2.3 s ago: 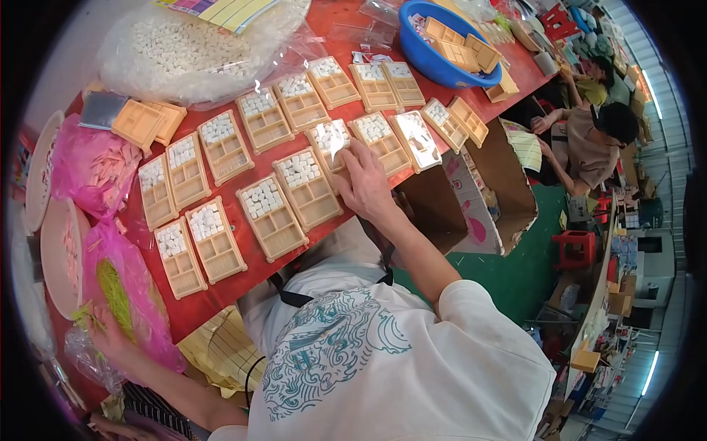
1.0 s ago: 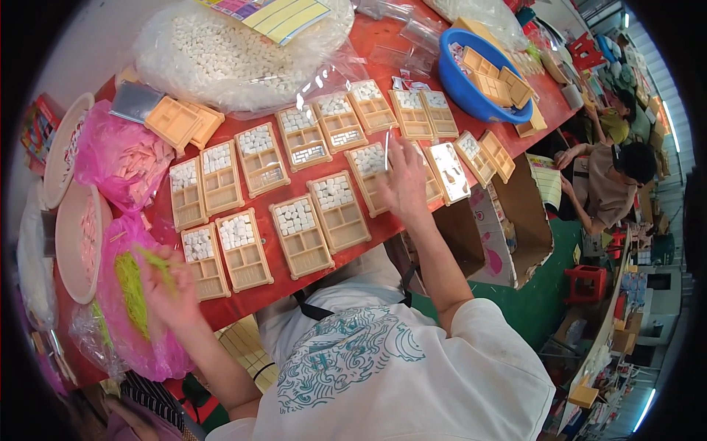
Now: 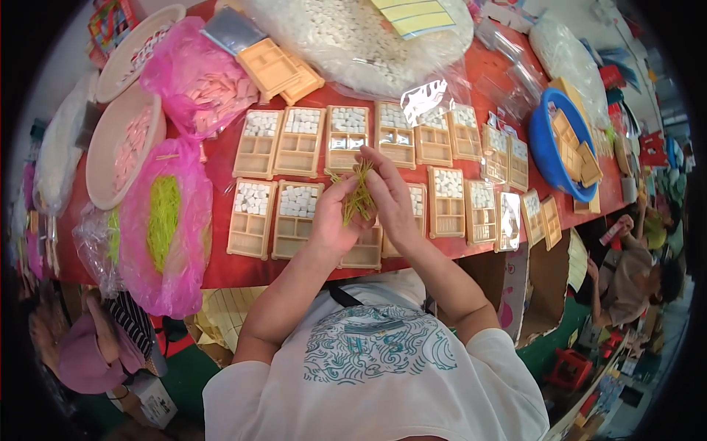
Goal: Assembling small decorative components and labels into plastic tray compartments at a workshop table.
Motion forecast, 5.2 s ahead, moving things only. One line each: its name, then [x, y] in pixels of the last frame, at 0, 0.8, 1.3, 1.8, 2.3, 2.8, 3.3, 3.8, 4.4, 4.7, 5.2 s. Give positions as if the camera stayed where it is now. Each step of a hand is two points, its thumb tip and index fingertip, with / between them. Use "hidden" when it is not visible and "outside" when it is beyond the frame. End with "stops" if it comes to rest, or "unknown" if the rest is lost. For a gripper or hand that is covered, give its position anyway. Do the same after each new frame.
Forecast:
bunch of thin yellow-green sticks: [357, 194] [305, 204] [303, 218] [294, 227] [300, 236] [291, 252] [294, 272] [340, 290] [348, 276] [365, 276] [349, 273]
left hand: [352, 179]/[362, 175] [302, 180]/[309, 178] [300, 194]/[308, 197] [287, 204]/[294, 203] [290, 215]/[301, 215] [282, 237]/[289, 231] [286, 257]/[293, 253] [338, 273]/[348, 271] [343, 258]/[352, 254] [361, 263]/[370, 257] [345, 255]/[353, 250]
right hand: [368, 174]/[360, 153] [279, 171]/[282, 166] [261, 146]/[263, 143] [280, 191]/[283, 186] [308, 166]/[311, 158] [280, 208]/[284, 205] [249, 228]/[252, 223] [300, 235]/[304, 232] [364, 255]/[366, 248] [386, 248]/[387, 246] [370, 252]/[372, 243]

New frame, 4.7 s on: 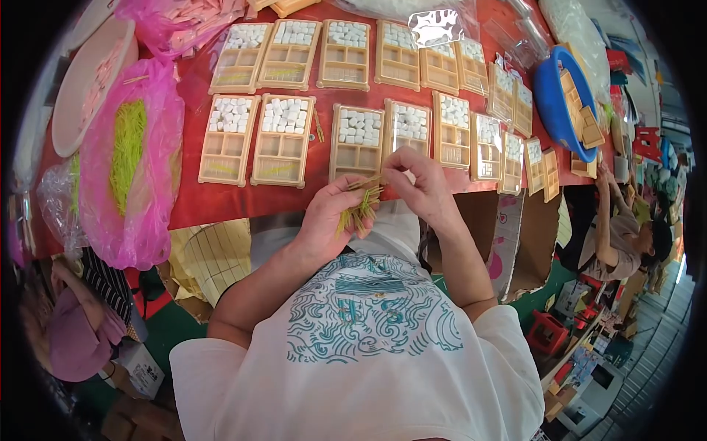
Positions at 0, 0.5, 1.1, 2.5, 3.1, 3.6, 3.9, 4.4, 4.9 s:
bunch of thin yellow-green sticks: [361, 205] [344, 202] [352, 154] [382, 127] [416, 118] [428, 123] [440, 114] [458, 109] [446, 110]
left hand: [358, 190]/[368, 184] [339, 180]/[349, 174] [346, 134]/[354, 126] [386, 100]/[393, 102] [423, 96]/[431, 98] [436, 106]/[441, 101] [449, 101]/[454, 96] [466, 95]/[468, 93] [455, 95]/[460, 91]
right hand: [388, 173]/[388, 172] [371, 174]/[373, 165] [396, 75]/[396, 76] [423, 85]/[425, 84] [459, 79]/[460, 78] [481, 105]/[483, 97] [478, 105]/[475, 101] [487, 101]/[482, 104] [499, 104]/[506, 94]

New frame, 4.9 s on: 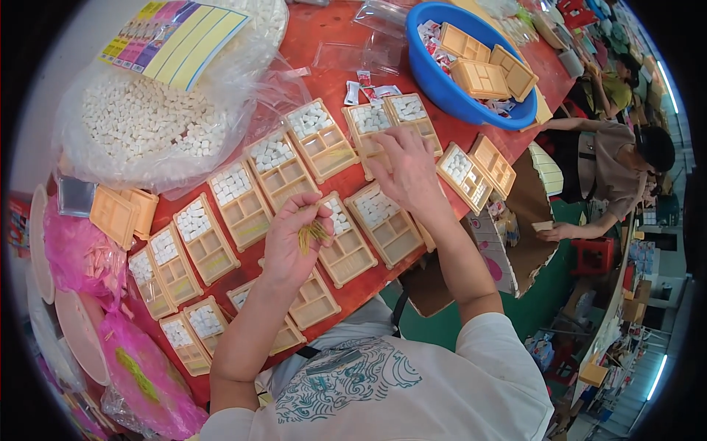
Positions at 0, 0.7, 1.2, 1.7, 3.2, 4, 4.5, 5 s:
bunch of thin yellow-green sticks: [312, 233] [319, 248] [321, 248] [336, 237] [363, 206] [377, 224] [381, 251] [393, 274]
left hand: [313, 207]/[316, 196] [318, 220]/[323, 212] [321, 221]/[327, 213] [340, 210]/[345, 200] [367, 181]/[373, 170] [381, 198]/[393, 188] [382, 234]/[387, 214] [394, 255]/[397, 239]
right hand: [374, 159]/[376, 139] [374, 133]/[370, 117] [404, 151]/[398, 140] [407, 167]/[396, 155] [403, 155]/[407, 150] [444, 139]/[444, 140] [445, 226]/[443, 221] [426, 271]/[427, 268]

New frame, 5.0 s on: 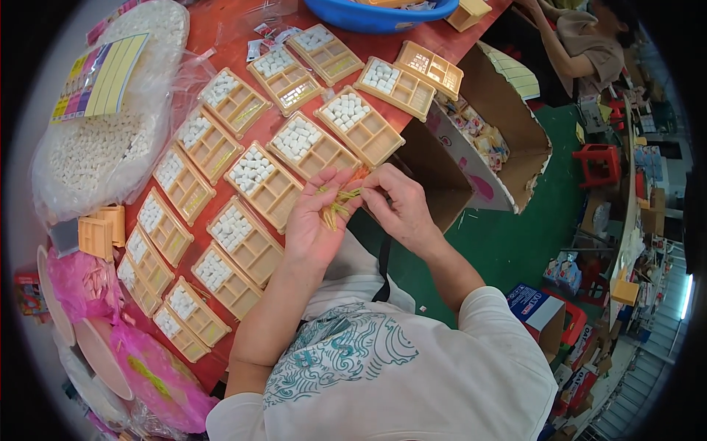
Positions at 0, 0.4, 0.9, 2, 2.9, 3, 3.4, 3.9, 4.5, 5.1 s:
bunch of thin yellow-green sticks: [336, 207] [336, 216] [354, 221] [356, 213] [348, 209] [346, 209] [344, 212] [349, 211] [367, 229] [359, 225]
left hand: [330, 186]/[330, 170] [331, 192]/[334, 178] [354, 197]/[362, 180] [354, 192]/[364, 168] [345, 186]/[355, 168] [344, 186]/[354, 167] [342, 187]/[350, 166] [345, 190]/[354, 169] [363, 204]/[373, 187] unknown
right hand: [368, 193]/[368, 189] [410, 152]/[405, 155] [417, 132]/[410, 134] [391, 126]/[389, 126] [390, 116]/[384, 118] [392, 114]/[386, 115] [391, 110]/[382, 112] [407, 121]/[401, 120] [398, 128]/[394, 133] [376, 91]/[371, 98]

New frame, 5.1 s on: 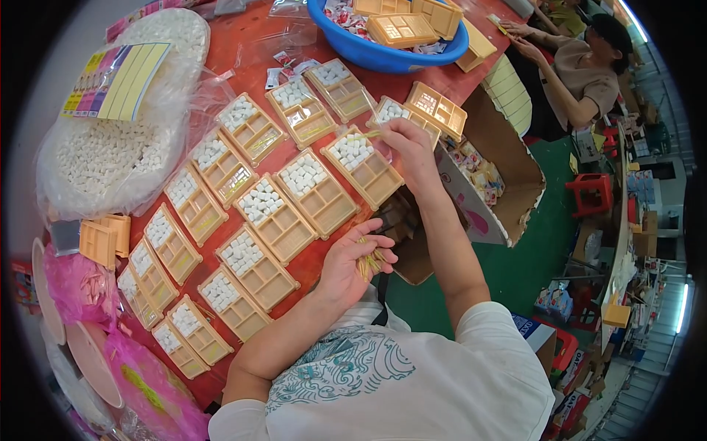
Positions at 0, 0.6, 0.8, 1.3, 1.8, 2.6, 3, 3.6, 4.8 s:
bunch of thin yellow-green sticks: [365, 256] [357, 251] [361, 233] [374, 212] [390, 187] [373, 225] [346, 268] [319, 288] [314, 293]
right hand: [387, 131]/[381, 136] [397, 177]/[398, 172] [408, 165]/[408, 159] [417, 158]/[418, 146] [416, 164]/[418, 166] [426, 138]/[428, 136] [364, 254]/[361, 245] [332, 230]/[326, 193] [335, 217]/[321, 177]

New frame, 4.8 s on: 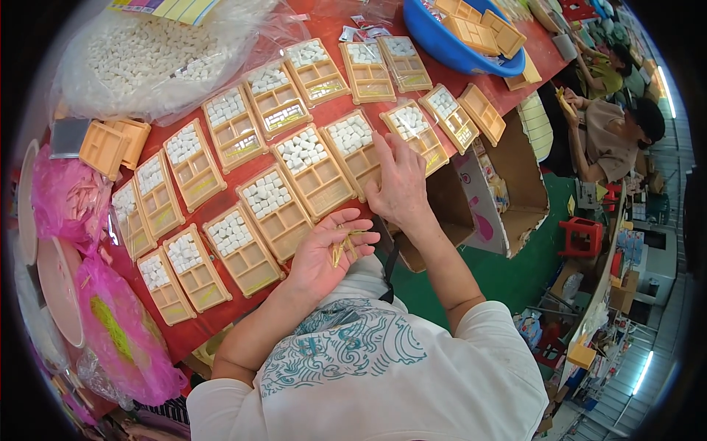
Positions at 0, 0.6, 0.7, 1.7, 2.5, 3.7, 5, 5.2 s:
bunch of thin yellow-green sticks: [342, 248] [348, 244] [349, 244] [352, 240] [352, 237] [370, 234] [311, 280] [302, 293]
left hand: [344, 226]/[356, 211] [350, 222]/[357, 204] [350, 222]/[357, 203] [352, 219]/[366, 203] [352, 215]/[363, 199] [375, 211]/[390, 197] [302, 255]/[318, 234] [296, 269]/[314, 250]
right hand: [379, 179]/[380, 136] [403, 171]/[399, 147] [403, 170]/[400, 146] [386, 141]/[379, 121] [398, 141]/[386, 123] [391, 205]/[389, 195] [332, 211]/[327, 207] [325, 202]/[318, 196]

